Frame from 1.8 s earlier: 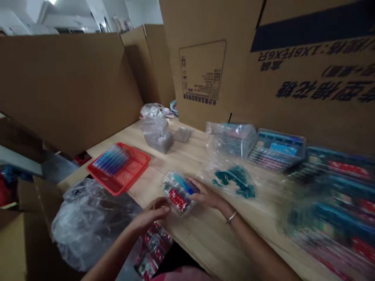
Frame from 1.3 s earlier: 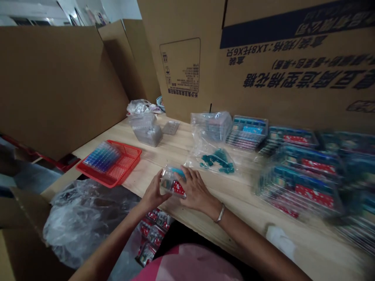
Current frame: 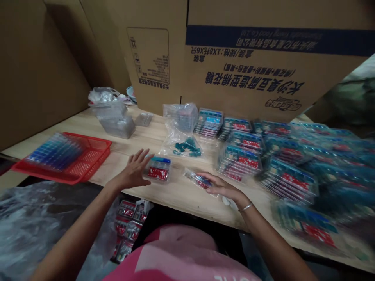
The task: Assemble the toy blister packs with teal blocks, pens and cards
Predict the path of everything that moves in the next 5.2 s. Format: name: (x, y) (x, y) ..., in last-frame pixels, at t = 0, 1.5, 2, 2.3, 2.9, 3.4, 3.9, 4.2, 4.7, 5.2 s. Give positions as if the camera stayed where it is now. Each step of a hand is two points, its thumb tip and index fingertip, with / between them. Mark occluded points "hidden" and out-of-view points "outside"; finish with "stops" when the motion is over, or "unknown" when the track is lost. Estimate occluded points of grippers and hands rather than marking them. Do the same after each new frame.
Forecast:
clear blister tray with pen and red card: (199, 180) (186, 172) (204, 177) stops
clear blister tray with pen and red card: hidden (190, 188) (185, 200) stops
clear blister tray with pen and red card: hidden hidden (161, 169) (161, 164) (125, 177) (126, 172) stops
clear blister tray with pen and red card: hidden hidden hidden hidden (159, 165) (178, 166) (221, 223) (226, 221) (235, 221) (214, 200)
clear blister tray with pen and red card: hidden hidden hidden hidden hidden (161, 167) (162, 160) (154, 148) (157, 132) (159, 127)
left hand: (149, 181)/(155, 156) (137, 157)/(138, 144) (153, 189)/(155, 171) (157, 175)/(156, 161) (121, 188)/(121, 174) (144, 178)/(152, 162) (149, 170)/(154, 160) (143, 161)/(144, 150) (150, 142)/(150, 133) (152, 136)/(154, 127)
right hand: (205, 189)/(196, 174) (183, 185)/(177, 165) (191, 211)/(181, 189) (186, 209)/(184, 186) (161, 177)/(157, 156) (177, 177)/(176, 158) (226, 236)/(221, 206) (231, 234)/(226, 205) (241, 232)/(239, 208) (215, 208)/(210, 185)

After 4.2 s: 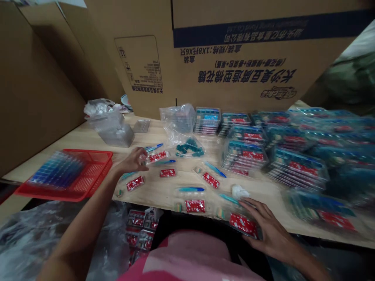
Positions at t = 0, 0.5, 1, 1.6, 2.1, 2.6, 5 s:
clear blister tray with pen and red card: (193, 201) (193, 201) (193, 201) (152, 199) (156, 190) stops
clear blister tray with pen and red card: (239, 219) (249, 217) (224, 198) (193, 194) stops
clear blister tray with pen and red card: (156, 154) (156, 137) (157, 133) stops
left hand: (146, 168)/(146, 157) (150, 148)/(149, 139) (152, 141)/(152, 132) (128, 179)/(130, 172) unknown
right hand: (246, 232)/(237, 202) (256, 229)/(250, 203) (226, 207)/(217, 184) (156, 214)/(152, 187) (196, 194)/(196, 181) outside unknown

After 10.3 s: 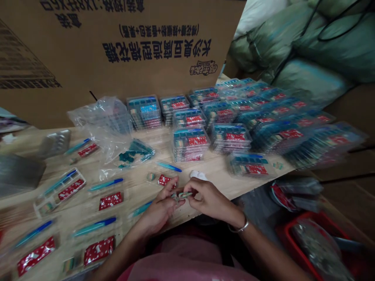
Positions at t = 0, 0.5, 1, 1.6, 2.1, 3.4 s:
handful of small green cards: (181, 195) (182, 192) (183, 195) (179, 202) (188, 205) hidden
left hand: (181, 202)/(181, 180) (184, 190)/(183, 192) (188, 197)/(187, 194) (178, 185)/(182, 184) (174, 179)/(187, 177) (64, 271)/(60, 270)
right hand: (191, 196)/(185, 196) (186, 194)/(184, 192) (185, 194)/(184, 194) (199, 193)/(196, 187) (192, 207)/(185, 204) (84, 218)/(83, 218)

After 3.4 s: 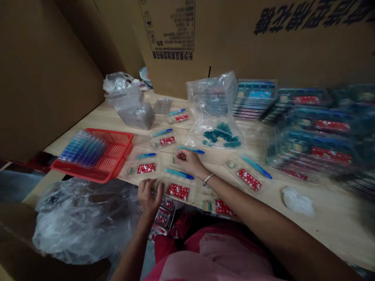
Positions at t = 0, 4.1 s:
left hand: (160, 184)/(158, 181) (331, 214)/(355, 230)
right hand: (177, 160)/(176, 159) (317, 210)/(294, 200)

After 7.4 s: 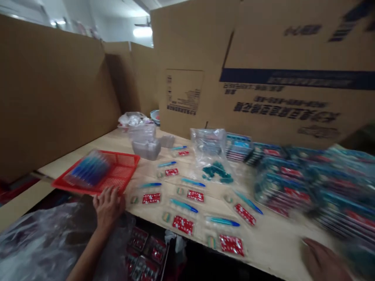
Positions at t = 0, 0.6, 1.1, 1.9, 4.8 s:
clear blister tray with pen and red card: (227, 237) (227, 237) (227, 237) (227, 237) (216, 202)
clear bag of teal blocks: (211, 156) (211, 156) (211, 156) (211, 156) outside
red basket of blue pens: (98, 173) (106, 167) stops
crumpled white tissue: hidden (315, 256) (332, 260) stops
left hand: (123, 197)/(120, 189) (169, 222)/(162, 202) (177, 213)/(172, 200) (223, 260)/(224, 241) (235, 222)/(238, 211)

